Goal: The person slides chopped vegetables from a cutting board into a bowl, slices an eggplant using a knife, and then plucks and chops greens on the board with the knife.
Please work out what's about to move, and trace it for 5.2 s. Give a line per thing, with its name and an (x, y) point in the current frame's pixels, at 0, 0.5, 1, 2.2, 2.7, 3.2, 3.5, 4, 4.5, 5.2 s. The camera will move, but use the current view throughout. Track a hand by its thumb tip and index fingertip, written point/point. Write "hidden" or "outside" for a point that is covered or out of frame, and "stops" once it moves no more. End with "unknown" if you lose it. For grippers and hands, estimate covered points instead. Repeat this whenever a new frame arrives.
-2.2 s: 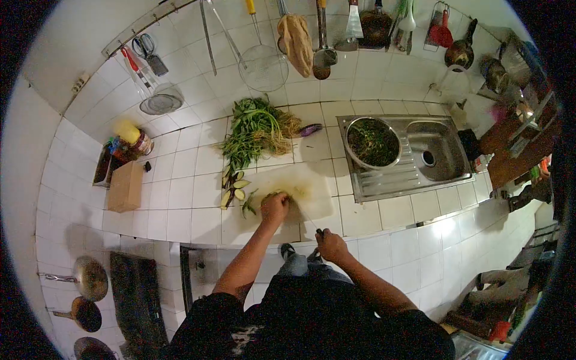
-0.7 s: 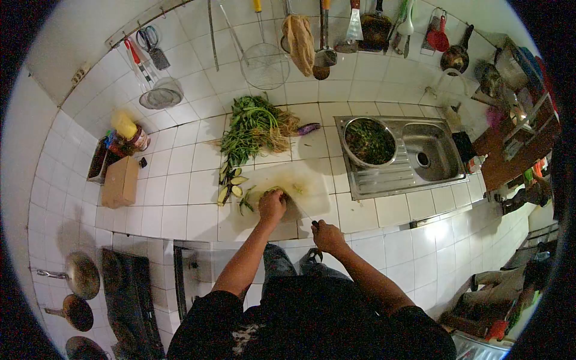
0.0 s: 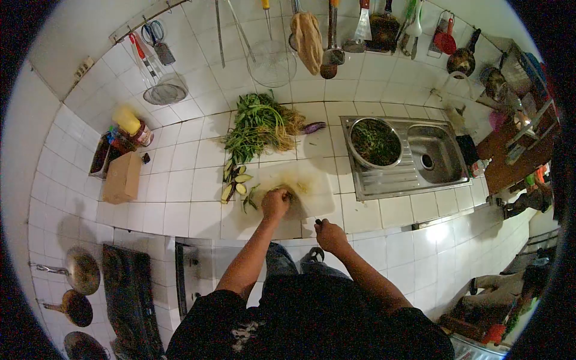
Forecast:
black-handled kitchen knife: (308, 211) (307, 213) (309, 214) (304, 221) (300, 226) (299, 229) (295, 229) (294, 229) (296, 228) (297, 225)
left hand: (287, 197)/(285, 193) (287, 198)/(285, 192) (284, 201)/(283, 195) (283, 205)/(282, 201) (280, 207)/(280, 203) (279, 207)/(278, 203) (276, 210)/(277, 206) stops
right hand: (316, 226)/(324, 227) (315, 228)/(323, 229) (318, 231)/(326, 231) (312, 237)/(321, 239) (307, 245)/(317, 246) (305, 245)/(315, 245) (299, 248)/(309, 248) (301, 246)/(311, 245) (302, 245)/(311, 243) (304, 241)/(313, 242)

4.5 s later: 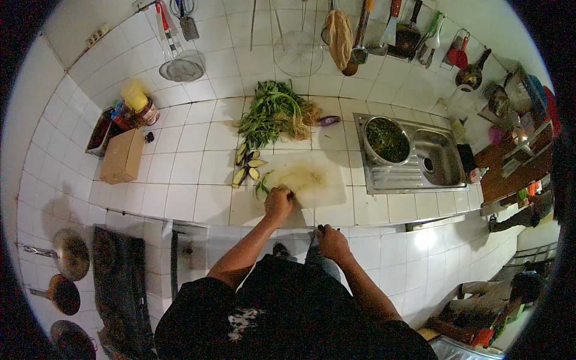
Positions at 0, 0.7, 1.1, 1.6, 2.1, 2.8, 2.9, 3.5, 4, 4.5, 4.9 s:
black-handled kitchen knife: (311, 216) (313, 213) (311, 219) (310, 209) (317, 210) (323, 205) (325, 203) (317, 200) (313, 194) (311, 195) (310, 198)
left hand: (290, 198)/(289, 192) (292, 197)/(290, 194) (289, 198)/(288, 194) (290, 197)/(288, 193) (288, 181)/(288, 174) (284, 179)/(283, 178) (285, 180)/(283, 178) (294, 178)/(293, 173) stops
right hand: (318, 232)/(325, 231) (320, 229)/(327, 230) (318, 235)/(325, 235) (317, 225)/(325, 227) (325, 229)/(332, 232) (330, 222)/(338, 225) (333, 220)/(339, 225) (324, 217)/(332, 222) (321, 210)/(329, 214) (318, 212)/(326, 215) (317, 213)/(325, 217)

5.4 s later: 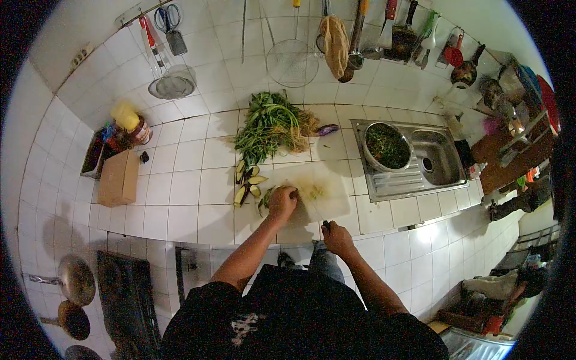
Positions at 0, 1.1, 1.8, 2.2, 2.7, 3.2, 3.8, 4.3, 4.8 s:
black-handled kitchen knife: (315, 212) (313, 211) (311, 215) (313, 213) (310, 218) (310, 217) (315, 214) (315, 221) (310, 223)
left hand: (294, 197)/(294, 190) (292, 209)/(291, 202) (292, 214)/(289, 206) (291, 206)/(290, 201) (287, 199)/(286, 194) (287, 200)/(285, 197) (289, 203)/(288, 198) (288, 204)/(285, 199) (283, 206)/(281, 198)
right hand: (323, 227)/(330, 229) (319, 226)/(328, 227) (320, 229)/(329, 230) (323, 226)/(331, 229) (320, 234)/(328, 236) (319, 234)/(328, 235) (322, 230)/(331, 231) (323, 237)/(330, 238) (320, 239)/(328, 239)

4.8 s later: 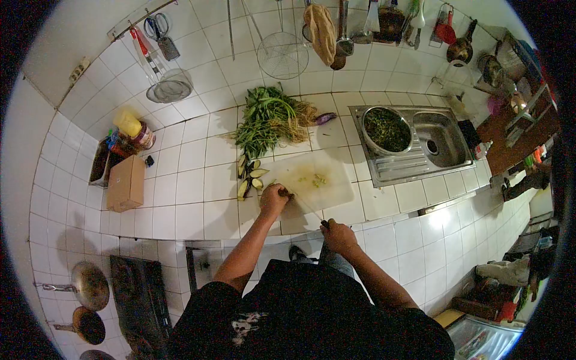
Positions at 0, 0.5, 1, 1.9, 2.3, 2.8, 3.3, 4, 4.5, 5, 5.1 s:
black-handled kitchen knife: (312, 211) (312, 208) (311, 212) (308, 213) (312, 211) (311, 216) (311, 209) (310, 213) (297, 213) (326, 197) (331, 203)
left hand: (285, 197)/(283, 189) (290, 199)/(287, 196) (286, 197)/(283, 192) (286, 198)/(282, 192) (285, 199)/(282, 193) (285, 199)/(282, 195) (285, 200)/(284, 197) (280, 194)/(278, 192) (271, 194)/(267, 192) (293, 193)/(284, 186) (310, 189)/(295, 172)
right hand: (323, 227)/(332, 227) (322, 225)/(331, 225) (320, 229)/(330, 229) (320, 228)/(329, 227) (322, 227)/(331, 226) (321, 232)/(331, 232) (321, 225)/(330, 225) (320, 229)/(328, 229) (310, 230)/(319, 228) (335, 218)/(344, 219) (337, 222)/(346, 223)

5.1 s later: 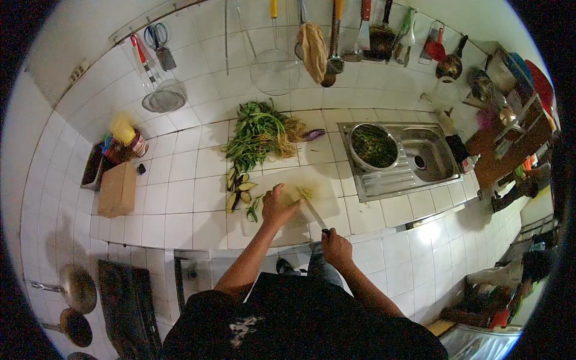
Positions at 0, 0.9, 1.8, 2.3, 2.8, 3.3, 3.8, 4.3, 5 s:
black-handled kitchen knife: (317, 217) (303, 214) (311, 223) (306, 220) (307, 218) (304, 220) (305, 220) (318, 214) (317, 217)
small sprig of leafy greens: (253, 209) (264, 198) (282, 206) (282, 210) (282, 208) (281, 211) (277, 209) (287, 202) (293, 200)
left hand: (297, 203)/(283, 186) (279, 194)/(275, 192) (284, 206)/(282, 203) (284, 206)/(282, 203) (282, 201)/(279, 199) (283, 206)/(279, 203) (279, 207)/(278, 203) (288, 203)/(285, 200) (291, 205)/(289, 201)
right hand: (323, 235)/(331, 236) (312, 228)/(317, 232) (321, 241)/(325, 247) (314, 235)/(320, 238) (321, 235)/(326, 236) (318, 233)/(323, 234) (317, 236)/(324, 237) (331, 229)/(336, 233) (330, 230)/(334, 232)

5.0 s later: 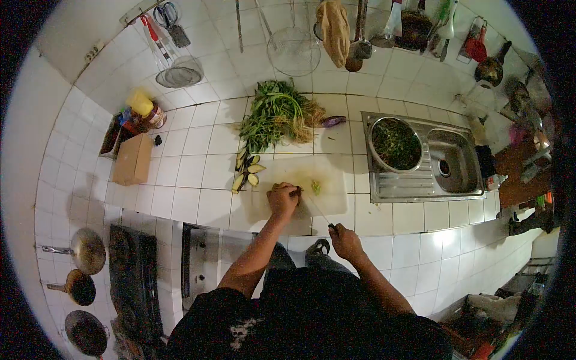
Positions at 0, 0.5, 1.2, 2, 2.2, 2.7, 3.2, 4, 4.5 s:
black-handled kitchen knife: (320, 212) (318, 212) (318, 209) (312, 213) (310, 213) (314, 208) (310, 211) (310, 214) (310, 208)
right hand: (331, 230)/(336, 232) (328, 232)/(333, 233) (328, 225)/(334, 228) (322, 234)/(325, 238) (318, 234)/(323, 239) (317, 223)/(322, 229) (314, 228)/(319, 234) (313, 231)/(318, 236) (313, 225)/(319, 231)

